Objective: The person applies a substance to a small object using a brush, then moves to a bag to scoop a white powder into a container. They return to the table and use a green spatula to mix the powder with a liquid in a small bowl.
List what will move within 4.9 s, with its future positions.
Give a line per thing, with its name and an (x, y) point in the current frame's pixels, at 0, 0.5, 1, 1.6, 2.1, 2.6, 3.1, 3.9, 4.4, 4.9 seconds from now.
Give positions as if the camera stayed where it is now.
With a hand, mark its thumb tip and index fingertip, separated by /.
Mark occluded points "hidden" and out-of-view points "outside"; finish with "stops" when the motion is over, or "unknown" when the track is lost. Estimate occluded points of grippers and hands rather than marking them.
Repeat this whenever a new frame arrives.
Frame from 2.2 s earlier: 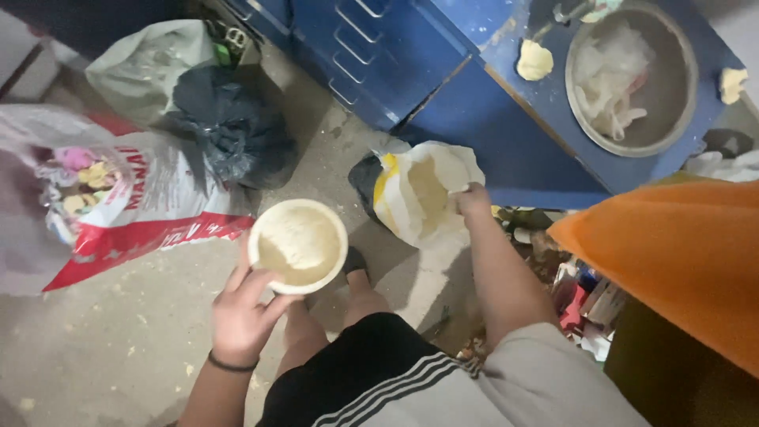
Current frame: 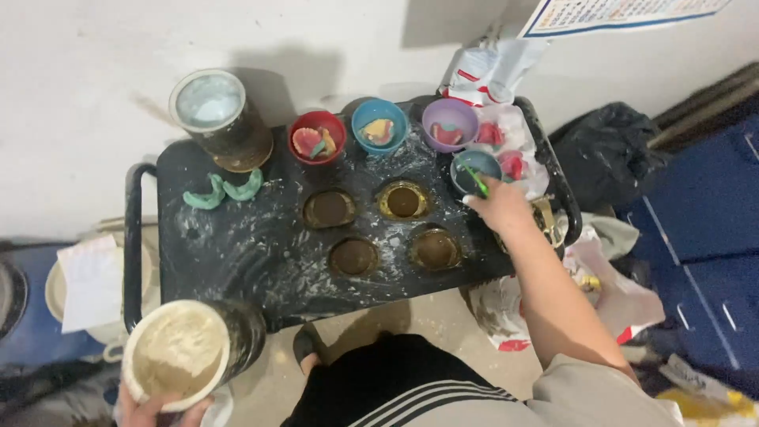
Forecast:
tall canister of cream powder: (187, 351) (165, 270) (180, 264) (183, 271) (143, 255) (169, 264) (177, 264) (175, 259) (182, 263) (180, 265)
small clear mixing bowl: (474, 172) (335, 232) (258, 269) stops
green spatula: (477, 180) (372, 251) (342, 255) (256, 261) (190, 231) (216, 247) (256, 248) (316, 259) (245, 249) (250, 253)
left hand: (203, 394)/(177, 389) (162, 322)/(131, 308) (178, 308)/(150, 296) (176, 319)/(152, 296) (127, 303)/(112, 276) (149, 299)/(136, 277) (173, 314)/(151, 278) (172, 304)/(151, 274) (182, 308)/(160, 276) (184, 311)/(159, 280)
right hand: (469, 198)/(481, 181) (356, 270)/(369, 257) (332, 295)/(345, 264) (271, 266)/(274, 249) (216, 237)/(213, 223) (230, 246)/(225, 237) (271, 233)/(264, 236) (338, 254)/(336, 253) (261, 261)/(256, 249) (264, 238)/(259, 242)

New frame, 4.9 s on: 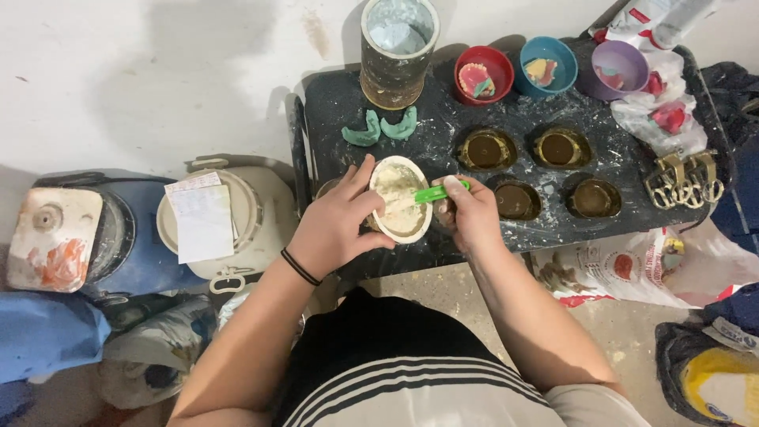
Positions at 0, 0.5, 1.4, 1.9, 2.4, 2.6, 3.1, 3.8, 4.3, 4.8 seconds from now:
green spatula: (432, 193) (446, 191) (440, 192) (435, 195) (486, 190) (501, 199) (491, 212) (419, 207) (439, 204) (499, 200)
right hand: (450, 178)/(440, 182) (481, 179)/(473, 180) (452, 202)/(446, 189) (449, 181)/(439, 182) (521, 178)/(513, 180) (526, 192)/(522, 192) (506, 217)/(498, 207) (422, 202)/(417, 194) (460, 191)/(452, 190) (517, 203)/(512, 194)

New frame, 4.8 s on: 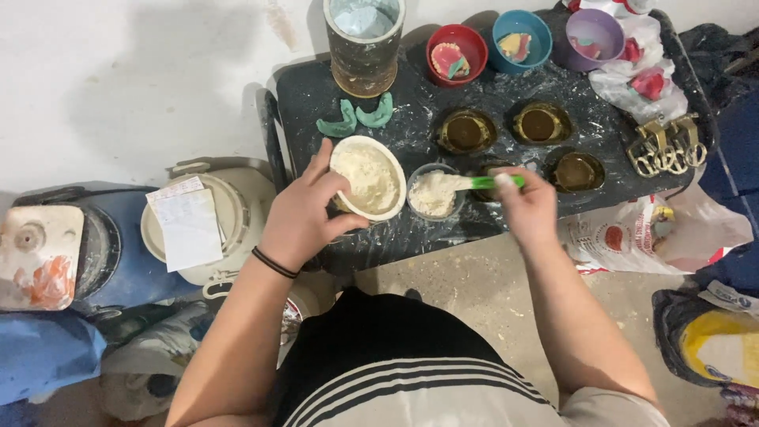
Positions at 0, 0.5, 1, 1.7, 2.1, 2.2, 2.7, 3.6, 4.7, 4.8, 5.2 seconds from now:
tall canister of cream powder: (365, 179) (363, 184) (346, 190) (285, 35) (285, 54) (284, 50) (291, 54) stops
green spatula: (477, 183) (462, 198) (465, 198) (457, 204) (454, 211) stops
teal bowl with dental cast: (521, 42) (521, 42) (521, 42) (521, 42) (521, 42) (521, 42) (521, 41) (512, 145) (496, 171) stops
left hand: (370, 225)/(343, 197) (367, 230)/(341, 203) (341, 237)/(320, 217) (295, 68)/(269, 60) (300, 82)/(275, 70) (310, 94)/(273, 68) (356, 184)/(337, 158) (403, 181)/(408, 169) (423, 216)/(414, 162) stops
right hand: (498, 185)/(493, 176) (480, 199)/(473, 191) (480, 194)/(476, 191) (458, 191)/(453, 197) (491, 134)/(490, 137) (492, 117)/(499, 111) (509, 85)/(527, 69) (509, 193)/(530, 177) (502, 215)/(518, 202) stops

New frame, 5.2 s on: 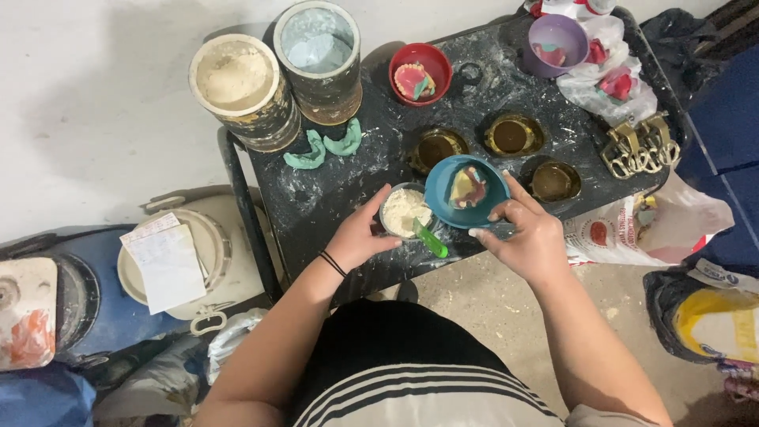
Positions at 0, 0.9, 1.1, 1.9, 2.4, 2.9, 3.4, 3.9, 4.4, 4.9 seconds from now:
green spatula: (429, 238) (429, 238) (429, 238) (429, 238) (445, 215) (434, 238) (433, 216) (430, 209) (424, 207) (439, 229)
teal bowl with dental cast: (466, 191) (469, 191) (476, 165) (486, 59) stops
left hand: (400, 242)/(385, 185) (399, 242)/(385, 186) (400, 243)/(385, 187) (394, 256)/(372, 192) (415, 251)/(399, 180) (415, 246)/(403, 182) (415, 241)/(404, 188) (415, 237)/(405, 193) (414, 237)/(405, 195) (414, 241)/(404, 186)
right hand: (480, 230)/(494, 219) (484, 228)/(497, 217) (489, 200)/(504, 187) (490, 131)/(498, 101) (438, 224)/(433, 210) (428, 241)/(418, 234) (421, 224)/(417, 215) (416, 217)/(410, 209) (413, 215)/(408, 208) (430, 236)/(419, 222)

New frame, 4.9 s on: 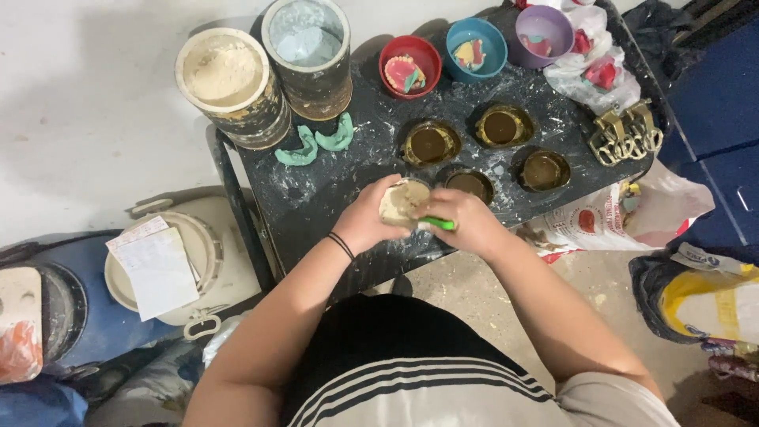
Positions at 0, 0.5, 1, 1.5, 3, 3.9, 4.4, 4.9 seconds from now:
red bowl with dental cast: (409, 66) (409, 66) (415, 74) (455, 164) (400, 72) stops
left hand: (411, 234)/(398, 179) (390, 265)/(366, 201) (365, 288)/(343, 238) (394, 276)/(376, 228) (359, 272)/(337, 232) (412, 241)/(400, 176) stops
right hand: (426, 228)/(415, 214) (426, 118)/(430, 91) (421, 109)/(432, 105) (469, 199)/(488, 186) (404, 111)/(418, 97) (423, 229)/(417, 219) (430, 218)/(424, 212) (426, 222)/(420, 216)

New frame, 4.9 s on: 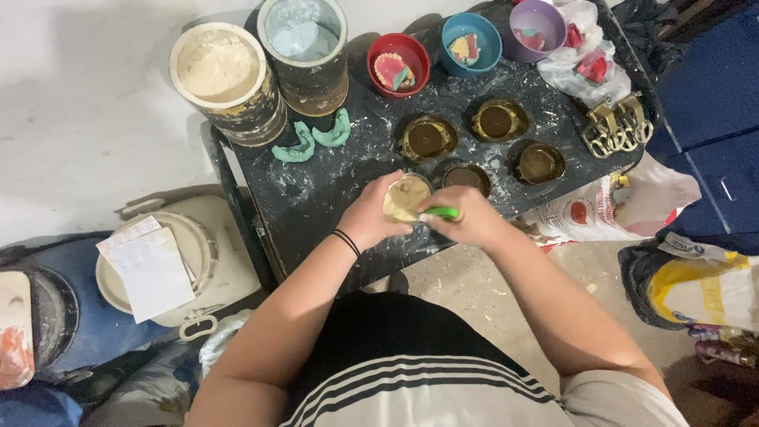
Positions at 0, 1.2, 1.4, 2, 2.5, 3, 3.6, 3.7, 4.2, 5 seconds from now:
small clear mixing bowl: (408, 198) (437, 209) (432, 206) (389, 186) (383, 197) (413, 196) (426, 199) (434, 199) (434, 196) (442, 190)
green spatula: (439, 213) (434, 187) (441, 186) (409, 183) (400, 197) hidden hidden hidden (461, 197) hidden
left hand: (413, 231)/(400, 174) (407, 185)/(427, 172) (409, 184)/(421, 169) (360, 168)/(373, 150) (352, 176)/(370, 160) (381, 182)/(394, 168) (398, 181)/(410, 167) (404, 181)/(418, 170) (404, 175)/(424, 167) (413, 170)/(430, 163)
right hand: (425, 216)/(419, 210) (453, 170)/(454, 173) (457, 172)/(455, 172) (443, 187)/(449, 194) (426, 197)/(435, 206) (440, 189)/(449, 199) (472, 200)/(481, 209) (466, 191)/(478, 198) (481, 192)/(492, 202) (478, 179)/(487, 188)

